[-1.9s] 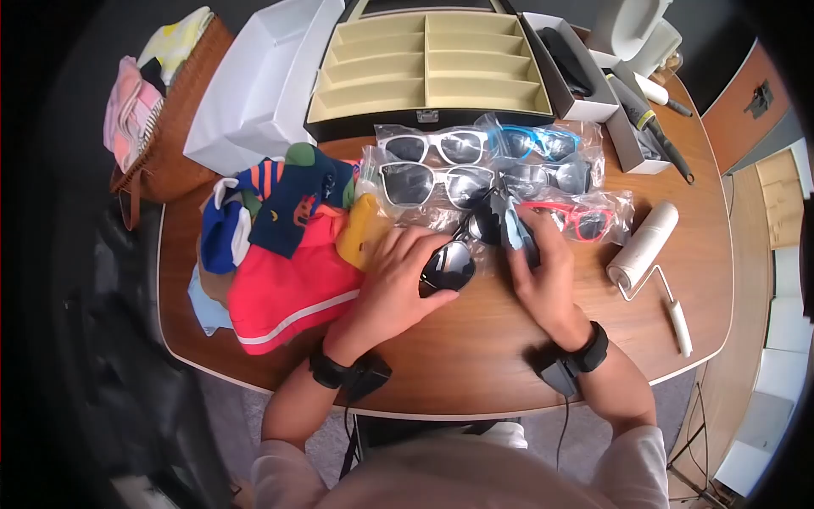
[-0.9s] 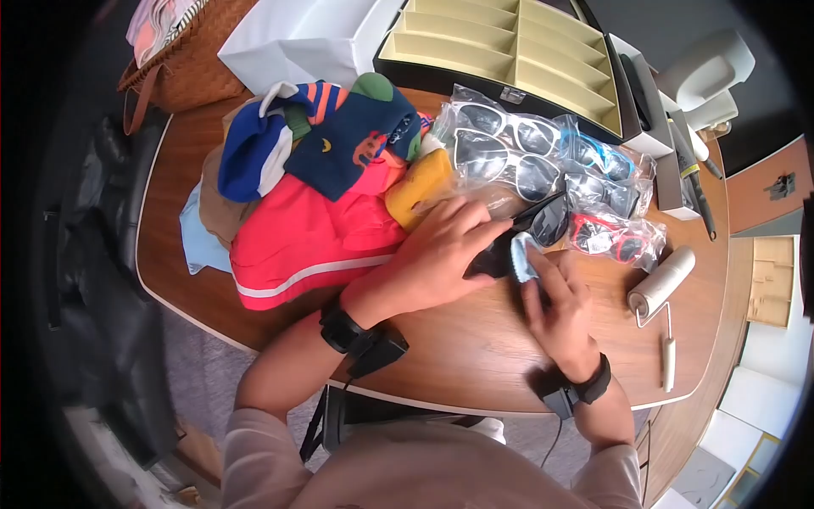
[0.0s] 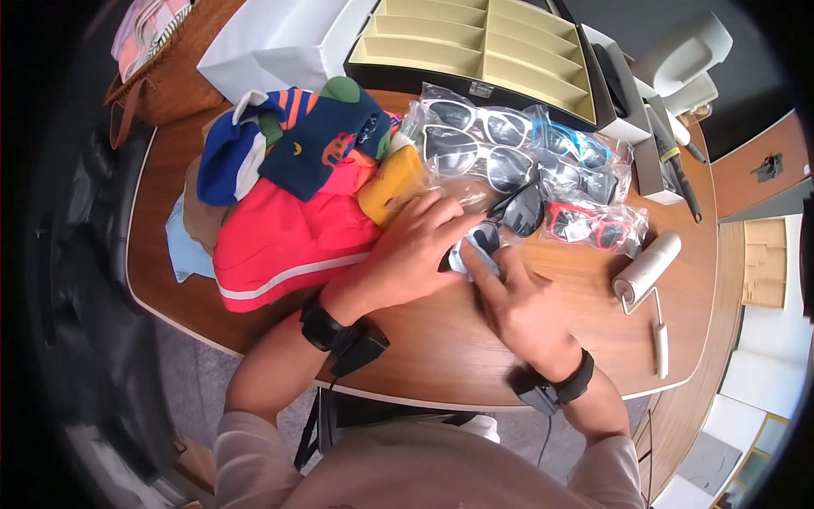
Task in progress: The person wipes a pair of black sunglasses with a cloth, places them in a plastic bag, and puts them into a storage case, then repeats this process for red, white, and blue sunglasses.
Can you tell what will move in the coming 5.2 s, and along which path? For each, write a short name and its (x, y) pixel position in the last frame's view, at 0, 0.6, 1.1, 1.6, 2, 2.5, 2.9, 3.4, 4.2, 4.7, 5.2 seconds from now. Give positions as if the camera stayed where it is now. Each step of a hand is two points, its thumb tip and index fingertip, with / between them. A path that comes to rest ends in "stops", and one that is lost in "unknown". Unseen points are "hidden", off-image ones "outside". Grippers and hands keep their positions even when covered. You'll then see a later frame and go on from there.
black sunglasses: (496, 228) (495, 228) (498, 229) (499, 227) (499, 227) (501, 228) (503, 229) (500, 234) (502, 236) (499, 243) (494, 248)
light blue cleaning cloth: (471, 257) (479, 249) (482, 248) (483, 271) (486, 261) (471, 283) (467, 263) (472, 273) (545, 224) (583, 233) (558, 246)
left hand: (462, 272)/(484, 215) (466, 274)/(486, 214) (466, 275)/(485, 214) (459, 270)/(486, 214) (466, 274)/(487, 214) (452, 269)/(491, 209) (445, 266)/(488, 209) (454, 263)/(486, 211) (459, 275)/(484, 223) (462, 289)/(492, 225) (456, 276)/(490, 220)
right hand: (493, 288)/(473, 243) (497, 285)/(489, 235) (499, 280)/(495, 236) (496, 290)/(500, 259) (500, 288)/(503, 254) (493, 296)/(479, 273) (492, 291)/(462, 253) (499, 297)/(471, 255) (558, 249)/(563, 221) (586, 224)/(580, 225) (553, 238)/(561, 230)

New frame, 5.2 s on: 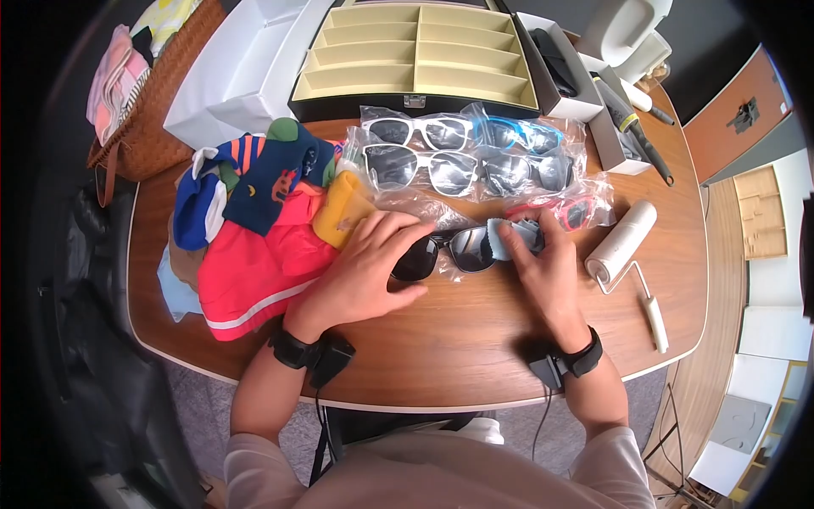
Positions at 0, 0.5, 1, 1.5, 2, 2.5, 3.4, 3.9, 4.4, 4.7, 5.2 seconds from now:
light blue cleaning cloth: (511, 238) (523, 229) (499, 249) (507, 247) (515, 248) (531, 237) (467, 252) (479, 241) (474, 246) (494, 237) (495, 236)
right hand: (505, 231)/(513, 221) (517, 219)/(525, 214) (490, 249)/(500, 242) (496, 244)/(507, 236) (500, 237)/(516, 234) (514, 232)/(526, 225) (484, 282)/(465, 243) (498, 276)/(479, 233) (498, 280)/(475, 237) (510, 272)/(501, 227) (515, 270)/(502, 226)

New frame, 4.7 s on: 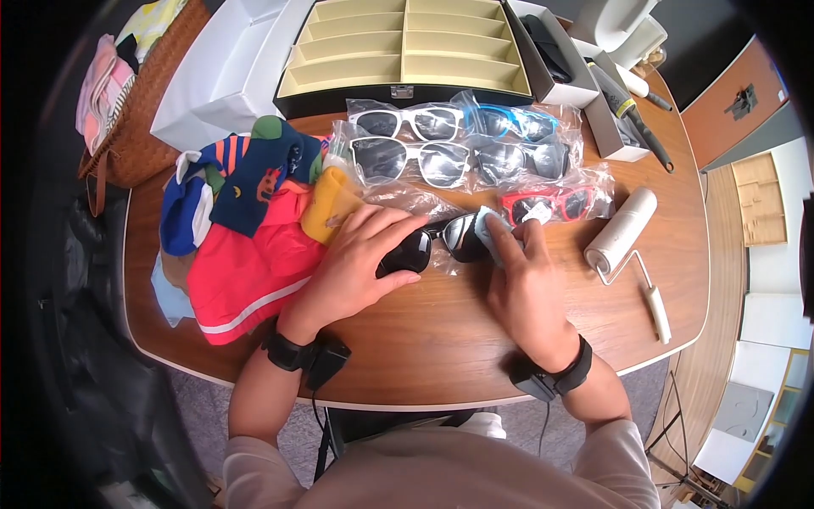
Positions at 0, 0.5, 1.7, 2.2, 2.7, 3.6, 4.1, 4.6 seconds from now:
light blue cleaning cloth: (488, 229) (489, 228) (481, 260) (481, 253) (457, 249) (451, 250) (452, 243) (465, 268)
right hand: (506, 265)/(495, 219) (512, 263)/(496, 218) (481, 284)/(491, 251) (479, 284)/(491, 241) (467, 290)/(462, 231) (470, 288)/(456, 236) (467, 283)/(456, 230) (470, 303)/(476, 256)

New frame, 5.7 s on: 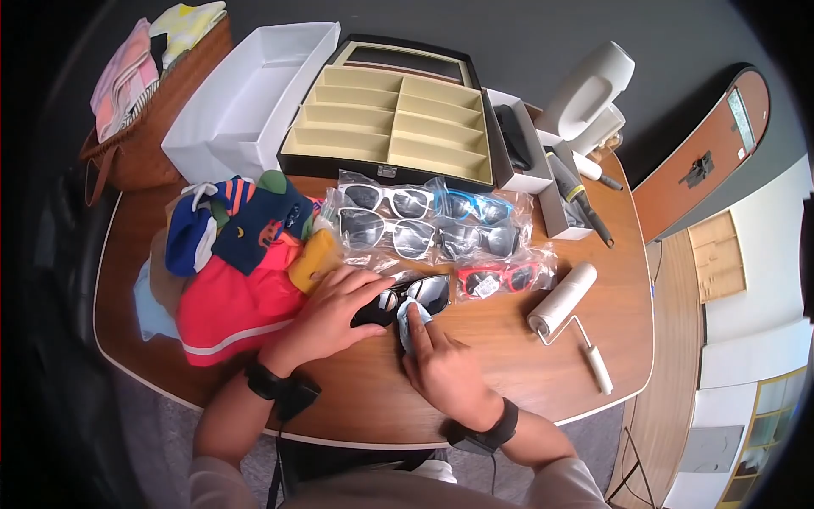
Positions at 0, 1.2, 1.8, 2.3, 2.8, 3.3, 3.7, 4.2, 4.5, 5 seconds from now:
light blue cleaning cloth: (412, 321) (412, 308) (432, 294) (437, 296) (440, 305) (439, 316) (419, 322) (419, 322) (441, 296) (430, 294)
right hand: (411, 355)/(416, 304) (422, 343)/(414, 291) (436, 335)/(433, 284) (438, 334)/(440, 284) (435, 338)/(448, 290) (431, 348)/(448, 303) (417, 360)/(428, 313) (417, 360)/(429, 308) (434, 338)/(449, 284) (429, 335)/(424, 284)

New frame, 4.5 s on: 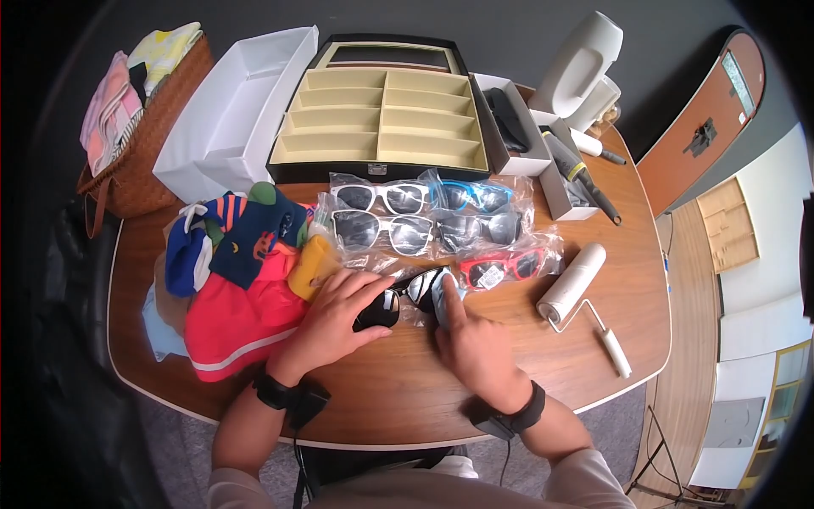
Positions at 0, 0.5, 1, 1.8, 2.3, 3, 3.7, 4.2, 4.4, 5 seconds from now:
black sunglasses: (402, 296) (403, 297) (401, 290) (398, 277) (385, 275) (393, 293) (404, 318) (413, 338) (418, 340) (419, 344)
light blue cleaning cloth: (444, 291) (431, 291) (418, 304) (486, 281) (444, 299) (456, 335) (455, 313) (452, 311) (432, 327) (438, 322)
right hand: (440, 334)/(451, 278) (435, 333)/(424, 281) (434, 337)/(416, 287) (476, 298)/(494, 251) (451, 313)/(450, 287) (438, 329)/(439, 325) (444, 307)/(447, 295) (441, 300)/(444, 303) (420, 316)/(421, 314) (425, 318)/(435, 310)

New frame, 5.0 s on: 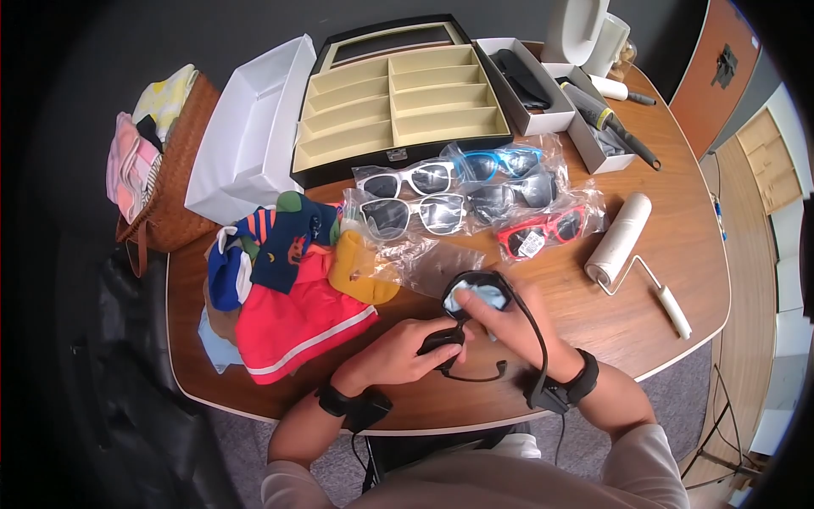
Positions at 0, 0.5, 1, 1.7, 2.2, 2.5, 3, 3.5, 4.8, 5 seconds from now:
light blue cleaning cloth: (477, 299) (474, 302) (476, 298) (490, 280) (481, 283) (474, 300) (474, 299) (481, 294) (475, 301) (476, 300)
right hand: (461, 296)/(474, 287) (459, 299)/(474, 284) (460, 298)/(476, 280) (474, 279)/(493, 267) (469, 285)/(484, 273) (459, 301)/(479, 283) (459, 298)/(482, 283) (470, 291)/(485, 280) (458, 305)/(479, 266) (460, 302)/(484, 251)

